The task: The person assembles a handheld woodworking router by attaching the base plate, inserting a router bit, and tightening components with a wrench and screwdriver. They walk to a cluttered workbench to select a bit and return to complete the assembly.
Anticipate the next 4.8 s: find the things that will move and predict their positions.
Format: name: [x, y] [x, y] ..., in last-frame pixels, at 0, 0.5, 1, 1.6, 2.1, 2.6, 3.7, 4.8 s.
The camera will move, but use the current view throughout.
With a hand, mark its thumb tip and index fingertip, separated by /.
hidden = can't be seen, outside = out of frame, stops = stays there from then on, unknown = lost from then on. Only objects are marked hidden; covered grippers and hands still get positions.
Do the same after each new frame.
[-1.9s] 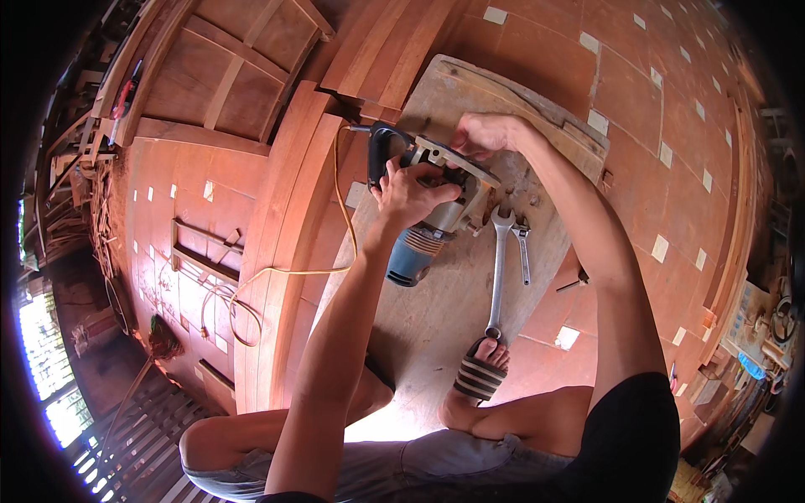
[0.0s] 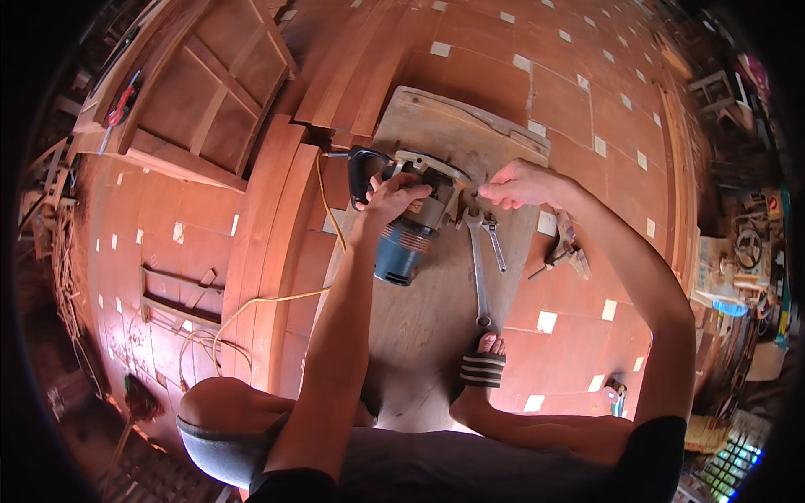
right hand: [479, 187]/[494, 198] [458, 181]/[445, 180] [452, 180]/[443, 176] [450, 179]/[439, 177] [456, 178]/[450, 175] [452, 181]/[447, 174] [450, 180]/[443, 176] [459, 185]/[440, 181]

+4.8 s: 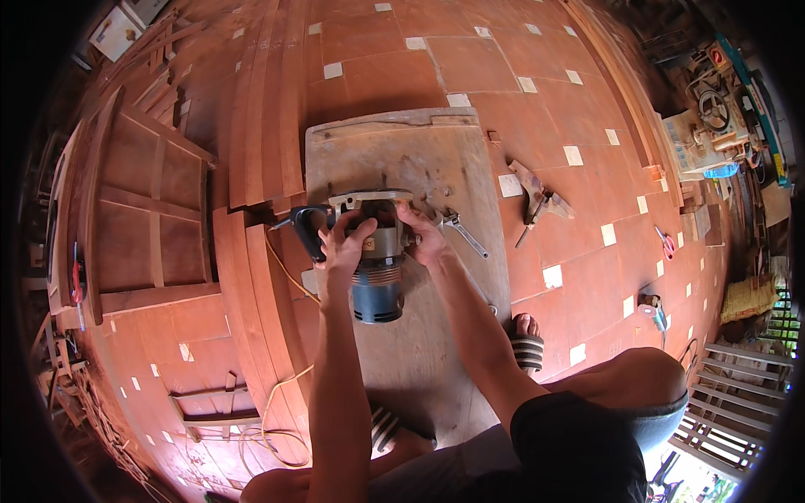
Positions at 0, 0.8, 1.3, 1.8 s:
left hand: [373, 222]/[358, 215] [376, 221]/[358, 212] [376, 217]/[362, 214] [370, 204]/[365, 209]
right hand: [402, 203]/[385, 207] [399, 206]/[404, 215] [655, 229]/[686, 242] [641, 415]/[645, 427]

